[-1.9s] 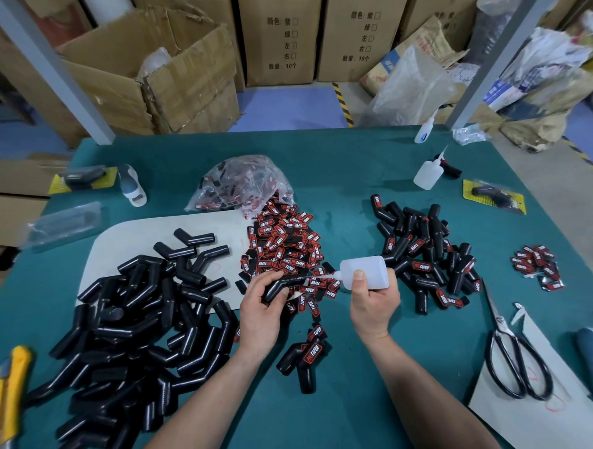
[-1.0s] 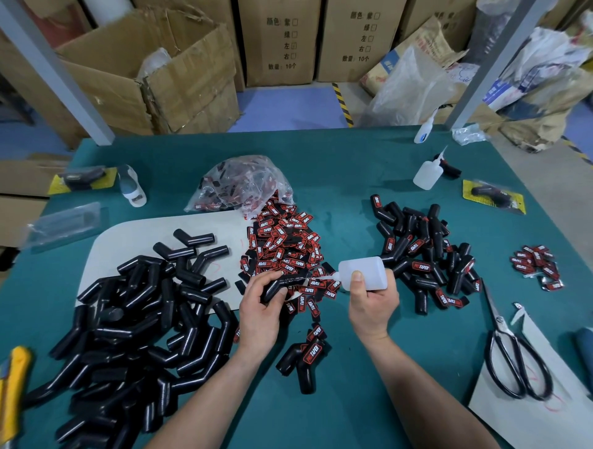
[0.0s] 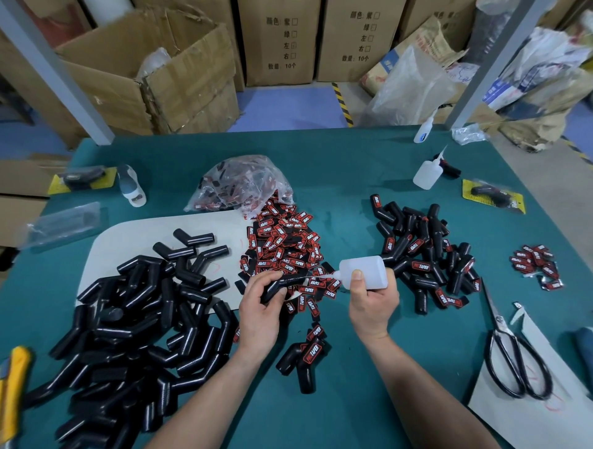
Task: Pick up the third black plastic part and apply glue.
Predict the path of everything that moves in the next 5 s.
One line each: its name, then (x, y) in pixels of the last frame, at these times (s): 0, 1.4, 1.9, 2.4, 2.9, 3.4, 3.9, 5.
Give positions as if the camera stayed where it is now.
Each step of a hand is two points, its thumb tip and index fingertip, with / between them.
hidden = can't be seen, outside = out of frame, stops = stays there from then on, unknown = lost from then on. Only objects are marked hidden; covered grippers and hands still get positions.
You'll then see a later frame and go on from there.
right hand: (360, 271)/(368, 276) (357, 272)/(364, 278) (354, 273)/(362, 280) (356, 272)/(364, 279) (353, 272)/(361, 280) stops

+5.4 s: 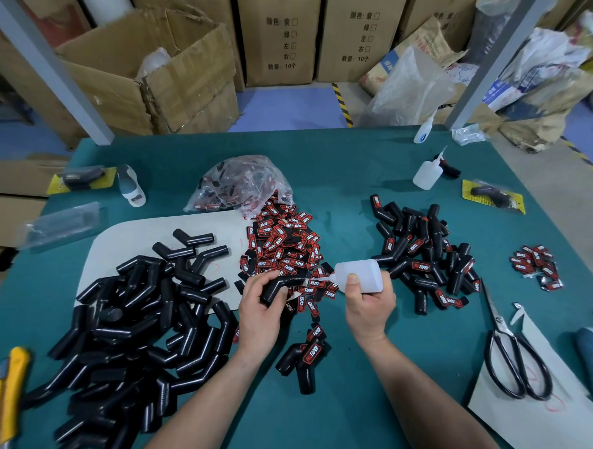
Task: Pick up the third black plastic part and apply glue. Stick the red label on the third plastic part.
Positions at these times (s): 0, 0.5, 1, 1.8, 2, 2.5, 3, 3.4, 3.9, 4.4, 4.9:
white glue bottle with needle tip: (357, 277) (357, 277) (358, 276) (361, 276) (360, 278) (355, 280) (355, 281) (355, 281) (356, 281) (350, 260) (348, 260)
left hand: (284, 288)/(282, 272) (284, 287)/(281, 272) (283, 287)/(279, 271) (284, 288)/(280, 272) (283, 288)/(280, 273) (285, 288)/(282, 272) (287, 289)/(283, 274) (287, 289)/(284, 274) (286, 289)/(283, 275) (284, 286)/(278, 271) (286, 294)/(281, 284)
right hand: (350, 275)/(358, 284) (351, 275)/(358, 283) (353, 275)/(359, 280) (358, 274)/(365, 279) (356, 275)/(363, 279) (352, 278)/(361, 286) (351, 279)/(361, 287) (350, 279)/(358, 287) (355, 277)/(362, 285) (342, 265)/(346, 256) (343, 262)/(366, 245)

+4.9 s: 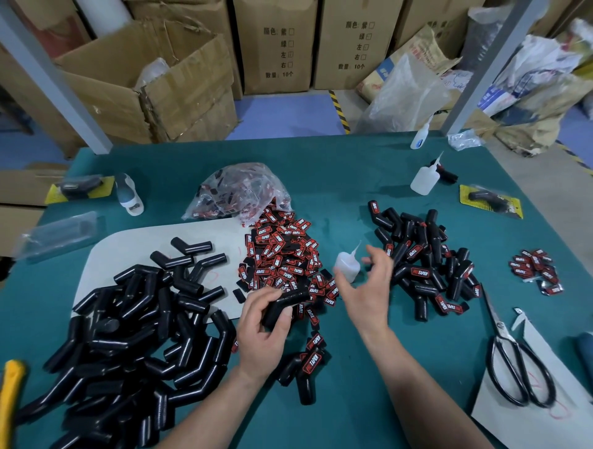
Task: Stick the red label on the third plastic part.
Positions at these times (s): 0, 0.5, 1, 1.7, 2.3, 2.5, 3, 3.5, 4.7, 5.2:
black angled plastic part: (282, 302) (280, 295) (278, 295) (275, 290) (264, 285) (263, 285) stops
white glue bottle with needle tip: (347, 267) (347, 267) (347, 267) (347, 267) (340, 276) (356, 273) (350, 301) (345, 301) (342, 302) (340, 302)
left hand: (285, 303)/(279, 292) (283, 300)/(278, 287) (282, 299)/(277, 284) (280, 295)/(275, 282) (269, 292)/(259, 280) (268, 290)/(258, 278) (265, 290)/(255, 276) (268, 289)/(258, 278) (266, 291)/(256, 281) (264, 291)/(252, 281)
right hand: (341, 268)/(364, 252) (308, 303)/(311, 296) (312, 303)/(307, 295) (337, 277)/(348, 275) (332, 278)/(341, 262) (349, 273)/(356, 263) (349, 295)/(358, 292) (344, 294)/(356, 291) (337, 295)/(351, 290) (334, 295)/(349, 291)

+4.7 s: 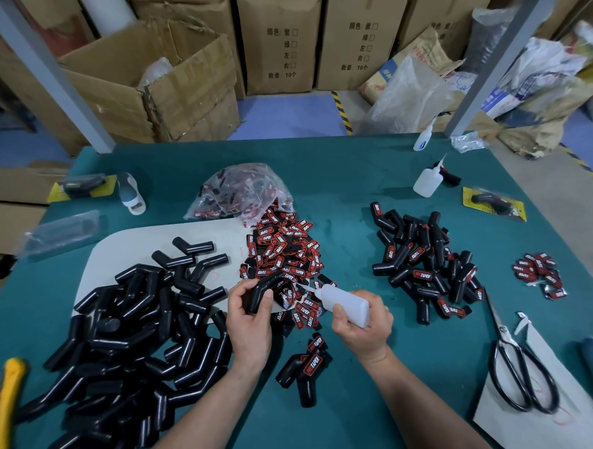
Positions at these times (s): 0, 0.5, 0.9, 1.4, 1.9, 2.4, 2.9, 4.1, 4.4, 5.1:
black angled plastic part: (262, 285) (261, 285) (261, 285) (283, 299) (272, 287) (282, 290) (278, 289) (280, 293) (286, 298) (287, 299)
white glue bottle with needle tip: (344, 305) (342, 304) (343, 304) (347, 270) stops
small red label: hidden hidden hidden hidden hidden hidden hidden (313, 290) (309, 293) (299, 299)
left hand: (267, 292)/(257, 282) (265, 292)/(253, 282) (266, 291)/(253, 282) (286, 304)/(278, 295) (276, 294)/(266, 283) (284, 299)/(278, 281) (282, 293)/(272, 279) (284, 298)/(279, 282) (293, 302)/(288, 282) (293, 303)/(290, 283)
right hand: (339, 297)/(353, 292) (336, 297)/(350, 293) (341, 296)/(352, 292) (337, 276)/(346, 269) (309, 301)/(308, 295) (300, 309)/(302, 299) (301, 303)/(299, 300) (322, 289)/(318, 282) (313, 292)/(312, 288) (307, 292)/(305, 292)

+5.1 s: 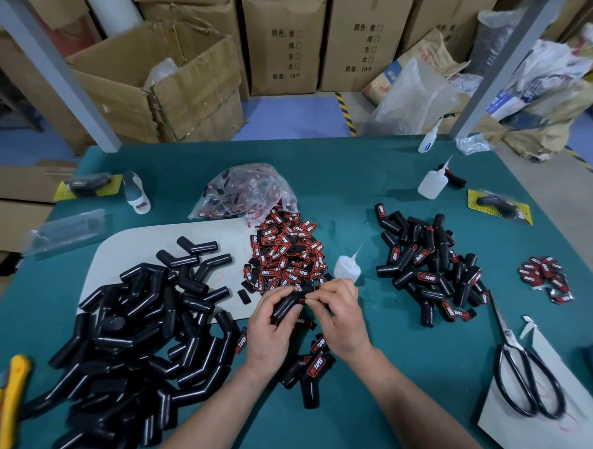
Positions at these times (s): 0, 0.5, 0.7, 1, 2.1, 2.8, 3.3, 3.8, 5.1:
left hand: (297, 304)/(294, 284) (298, 304)/(294, 286) (297, 305)/(293, 287) (287, 300)/(283, 287) (294, 304)/(291, 290) (293, 303)/(289, 290) (292, 303)/(289, 291) (295, 307)/(292, 293) (293, 305)/(291, 301)
right hand: (311, 293)/(309, 293) (308, 297)/(310, 293) (307, 298)/(309, 293) (321, 291)/(319, 285) (302, 303)/(309, 314) (306, 301)/(307, 313) (310, 296)/(307, 316) (304, 303)/(303, 315) (300, 307)/(311, 329)

